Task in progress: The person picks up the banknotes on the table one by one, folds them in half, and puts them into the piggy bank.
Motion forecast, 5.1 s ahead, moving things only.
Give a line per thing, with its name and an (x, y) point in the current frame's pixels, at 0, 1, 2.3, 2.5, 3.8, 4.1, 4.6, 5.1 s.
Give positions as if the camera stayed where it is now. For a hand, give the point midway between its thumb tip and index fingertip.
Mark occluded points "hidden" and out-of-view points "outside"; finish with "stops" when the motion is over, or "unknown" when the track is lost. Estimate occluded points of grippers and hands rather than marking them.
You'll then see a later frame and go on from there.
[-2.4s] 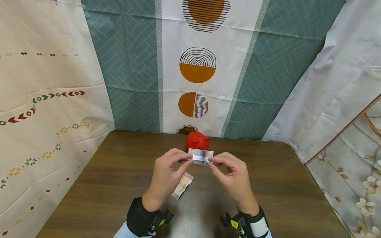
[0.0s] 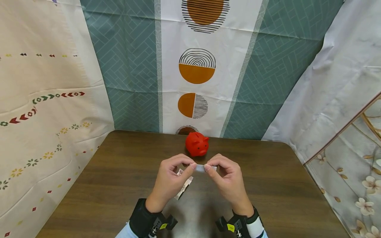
purple and white banknote: (201, 169) (200, 164) (201, 171) (201, 173) (200, 169) (199, 169) (201, 166) (200, 159)
right hand: (204, 168) (209, 164) (203, 168) (201, 170) (205, 167) (206, 167) (207, 162) (201, 161)

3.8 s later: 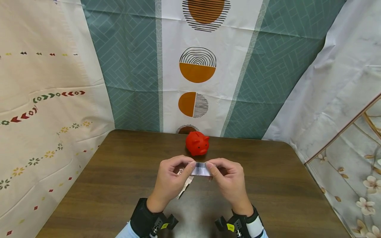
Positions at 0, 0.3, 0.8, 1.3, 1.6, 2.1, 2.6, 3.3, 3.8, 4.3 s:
purple and white banknote: (201, 169) (200, 168) (201, 165) (200, 158) (201, 159) (202, 169) stops
right hand: (205, 167) (207, 166) (208, 161) (201, 160) (204, 162) (203, 167) (201, 168) (202, 169) (205, 169) (207, 167)

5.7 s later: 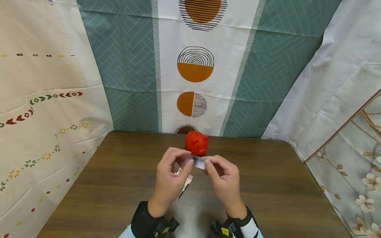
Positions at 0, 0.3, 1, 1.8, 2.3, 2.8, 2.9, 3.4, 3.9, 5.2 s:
purple and white banknote: (199, 162) (200, 168) (200, 171) (199, 169) (199, 163) (199, 166) (200, 166) (199, 165) (201, 171) (200, 169)
left hand: (191, 159) (194, 166) (195, 169) (193, 166) (188, 160) (187, 164) (186, 165) (190, 165) (197, 172) (192, 170)
right hand: (203, 163) (202, 166) (201, 168) (205, 165) (209, 162) (212, 165) (212, 166) (206, 165) (199, 172) (204, 172)

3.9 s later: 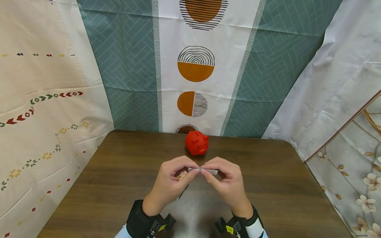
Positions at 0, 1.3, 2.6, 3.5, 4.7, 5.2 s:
left hand: (197, 172) (193, 170) (194, 165) (189, 162) (195, 171) (197, 172)
right hand: (200, 172) (204, 172) (202, 169) (207, 166) (202, 171) (199, 173)

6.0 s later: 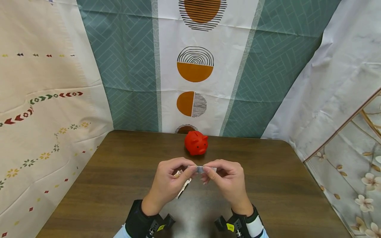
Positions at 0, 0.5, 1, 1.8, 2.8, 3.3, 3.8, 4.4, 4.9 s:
purple and white banknote: (200, 170) (200, 168) (200, 165) (201, 163) (201, 167) (201, 166) (201, 164) (207, 146) (206, 127)
left hand: (195, 170) (193, 169) (193, 166) (192, 164) (195, 169) (194, 167) (193, 164) (194, 150) (193, 138)
right hand: (202, 171) (205, 170) (206, 167) (207, 165) (200, 170) (204, 168) (208, 167) (215, 148) (208, 124)

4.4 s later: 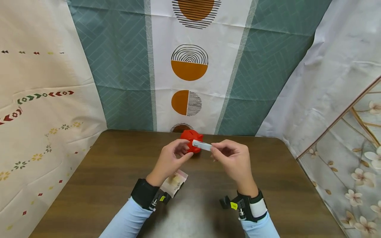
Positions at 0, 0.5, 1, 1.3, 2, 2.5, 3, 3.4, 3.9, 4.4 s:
purple and white banknote: (202, 145) (201, 126) (198, 124) (196, 128) (195, 131) (194, 133) (192, 134) hidden hidden hidden
left hand: (190, 149) (188, 137) (189, 140) (188, 140) (187, 140) (187, 140) (187, 140) (187, 140) (187, 140) (173, 152)
right hand: (210, 147) (203, 123) (199, 122) (197, 124) (195, 128) (192, 131) (191, 133) (189, 134) (189, 136) (180, 145)

